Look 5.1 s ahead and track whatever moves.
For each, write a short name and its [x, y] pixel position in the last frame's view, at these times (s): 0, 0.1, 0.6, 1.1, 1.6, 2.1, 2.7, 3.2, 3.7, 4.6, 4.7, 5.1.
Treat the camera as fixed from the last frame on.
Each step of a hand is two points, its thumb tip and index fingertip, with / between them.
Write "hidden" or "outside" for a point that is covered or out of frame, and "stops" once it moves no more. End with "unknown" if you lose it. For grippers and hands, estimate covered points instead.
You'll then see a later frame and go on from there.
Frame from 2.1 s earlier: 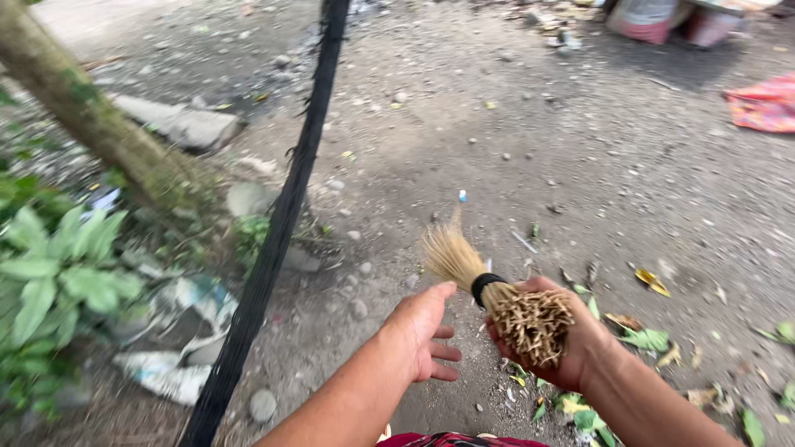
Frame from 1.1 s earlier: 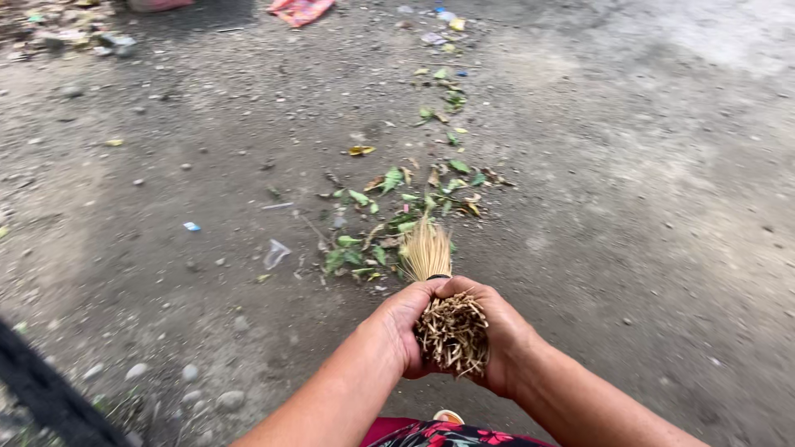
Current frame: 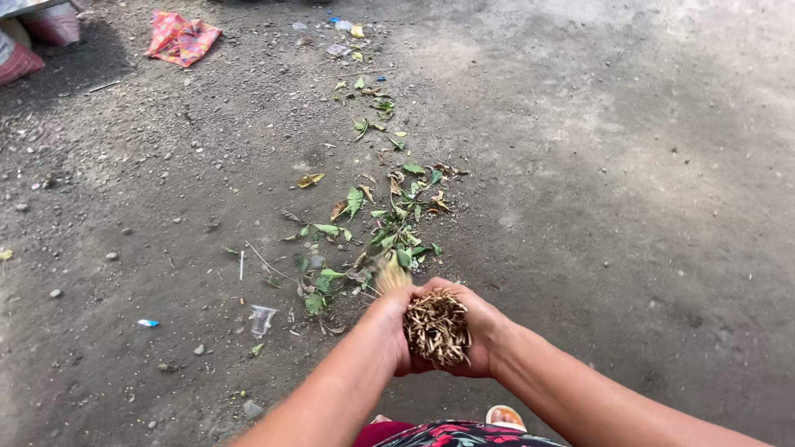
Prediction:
stick broom with black band: [420, 308] [408, 297] [466, 277] [505, 219] [481, 195] [501, 214] [487, 190] [452, 143] [428, 135] [497, 107] [496, 114] [485, 79]
left hand: [424, 289]/[440, 295] [430, 285]/[441, 291] [472, 254]/[482, 266] [523, 213]/[542, 223] [505, 192]/[505, 209] [499, 203]/[518, 208] [482, 184]/[494, 192] [462, 146]/[474, 151] [454, 139]/[457, 154] [503, 115]/[518, 117] [494, 118]/[509, 118] [503, 82]/[510, 94]
right hand: [417, 287]/[407, 305] [432, 289]/[416, 308] [461, 252]/[442, 265] [525, 213]/[511, 226] [524, 186]/[506, 201] [504, 196]/[499, 206] [486, 167]/[474, 175] [460, 134]/[450, 146] [458, 125]/[441, 134] [503, 91]/[495, 100] [492, 94]/[486, 102] [514, 63]/[500, 75]

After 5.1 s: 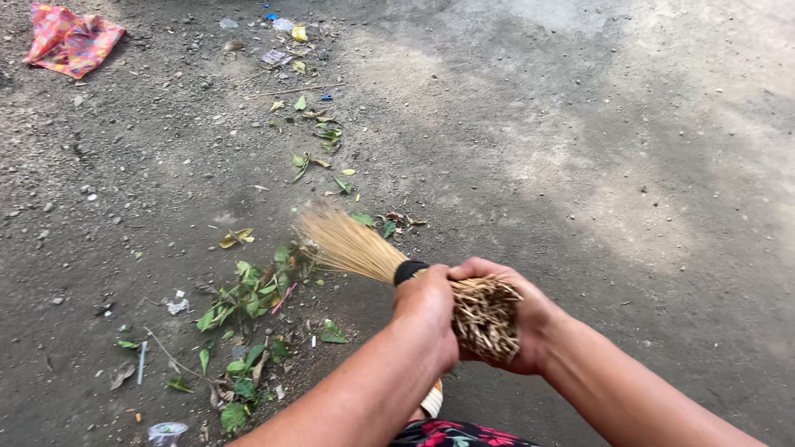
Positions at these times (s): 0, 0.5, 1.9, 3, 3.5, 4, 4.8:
stick broom with black band: [412, 274] [421, 256] [387, 154] [499, 97] [453, 76] [415, 74] [384, 43]
left hand: [442, 267]/[454, 279] [428, 249]/[441, 255] [406, 157]/[417, 165] [503, 102]/[514, 104] [464, 80]/[469, 90] [429, 72]/[436, 77] [395, 45]/[404, 52]
right hand: [454, 274]/[431, 292] [442, 249]/[429, 264] [412, 142]/[397, 156] [506, 85]/[498, 96] [484, 56]/[475, 68] [426, 56]/[415, 70] [402, 26]/[395, 40]

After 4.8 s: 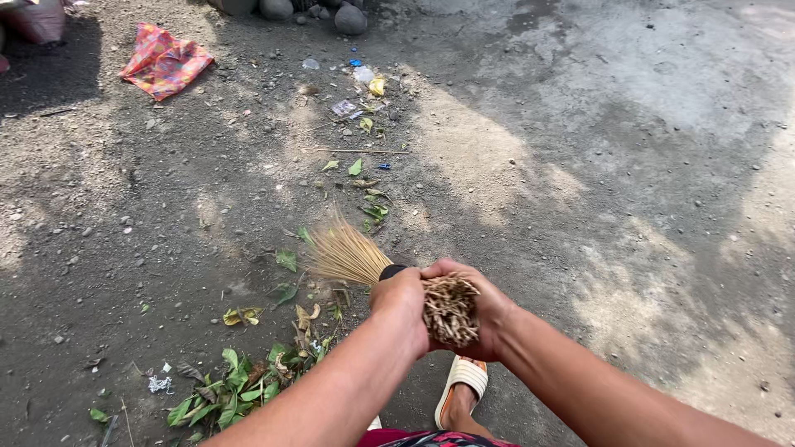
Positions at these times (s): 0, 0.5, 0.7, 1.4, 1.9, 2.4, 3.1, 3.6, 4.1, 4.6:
stick broom with black band: [395, 277] [495, 248] [459, 226] [516, 204] [526, 171] [469, 120] [457, 100] [437, 80] [485, 70] [512, 42]
left hand: [416, 272]/[428, 278] [494, 237]/[508, 244] [471, 222]/[477, 229] [510, 201]/[526, 201] [518, 173]/[535, 173] [480, 129]/[491, 133] [472, 104]/[484, 109] [451, 83]/[455, 94] [483, 76]/[496, 74] [518, 49]/[532, 47]
right hand: [424, 269]/[408, 290] [492, 227]/[484, 237] [488, 216]/[478, 232] [530, 189]/[524, 198] [528, 155]/[513, 166] [499, 108]/[489, 118] [481, 86]/[474, 97] [464, 63]/[460, 74] [488, 50]/[484, 61] [523, 31]/[519, 38]

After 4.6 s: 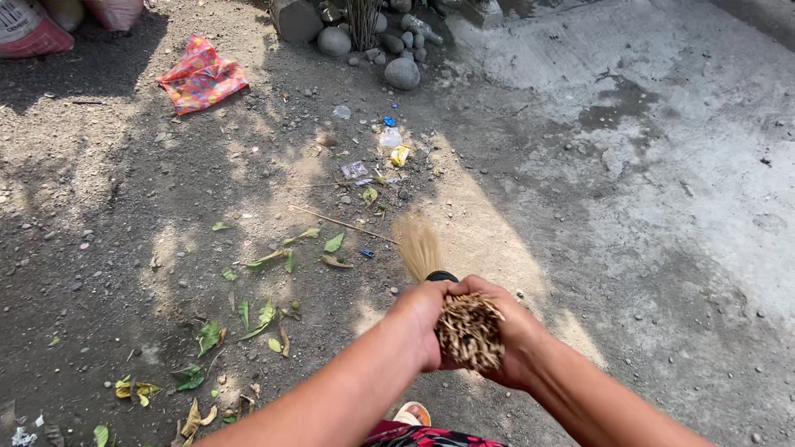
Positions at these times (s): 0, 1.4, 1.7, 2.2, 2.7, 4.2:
stick broom with black band: [441, 283] [384, 161] [349, 174] [416, 136] [391, 89] [458, 69]
left hand: [459, 285]/[477, 294] [333, 164]/[331, 189] [303, 161]/[303, 187] [336, 132]/[335, 159] [363, 108]/[359, 134] [415, 85]/[406, 112]
right hand: [452, 285]/[442, 294] [401, 159]/[392, 177] [354, 166]/[348, 182] [421, 128]/[417, 143] [427, 71]/[406, 94] [483, 59]/[473, 80]

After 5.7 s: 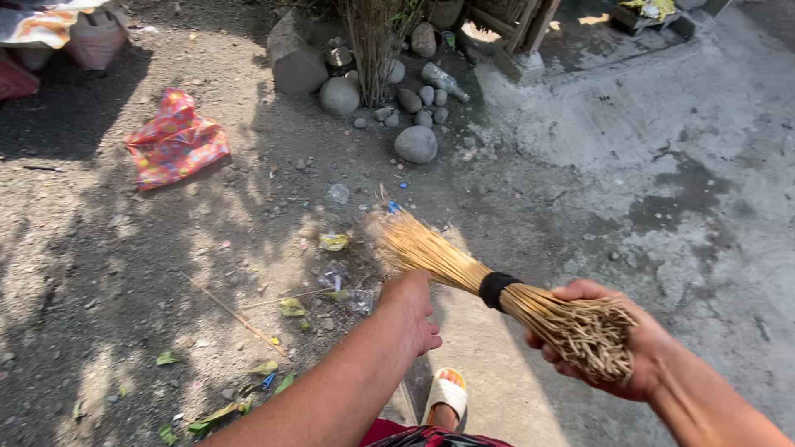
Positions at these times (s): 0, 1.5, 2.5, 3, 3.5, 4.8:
stick broom with black band: [498, 291] [524, 211] [435, 148] [430, 124] [401, 92] [421, 123]
clear plastic cup: hidden [417, 197] [264, 229] stops
left hand: [430, 270]/[415, 289] [446, 234]/[433, 253] [354, 158]/[351, 181] [373, 139]/[371, 157] [372, 110]/[371, 134] [418, 162]/[420, 176]
right hand: [557, 290]/[526, 309] [563, 202]/[543, 220] [432, 139]/[431, 155] [455, 114]/[446, 132] [408, 85]/[409, 99] [401, 92]/[406, 107]

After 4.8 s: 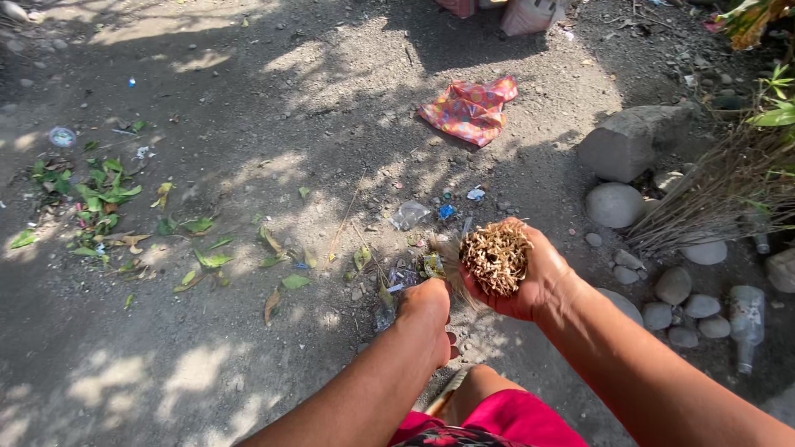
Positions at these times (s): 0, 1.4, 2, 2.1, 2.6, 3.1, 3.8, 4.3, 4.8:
stick broom with black band: [478, 263] [603, 246] [581, 260] [574, 272] [542, 264] [450, 287] [354, 314] [295, 311] [312, 202]
left hand: [441, 284]/[440, 299] [601, 228]/[626, 238] [580, 248]/[597, 255] [576, 252]/[587, 262] [550, 240]/[560, 251] [459, 231]/[471, 248] [375, 257]/[391, 273] [309, 261]/[332, 277] [273, 229]/[287, 254]
right hand: [503, 222]/[481, 234] [650, 236]/[651, 257] [610, 261]/[609, 283] [608, 265]/[610, 287] [555, 259]/[556, 278] [456, 253]/[452, 277] [382, 268]/[369, 299] [326, 279]/[322, 307] [327, 187]/[321, 214]

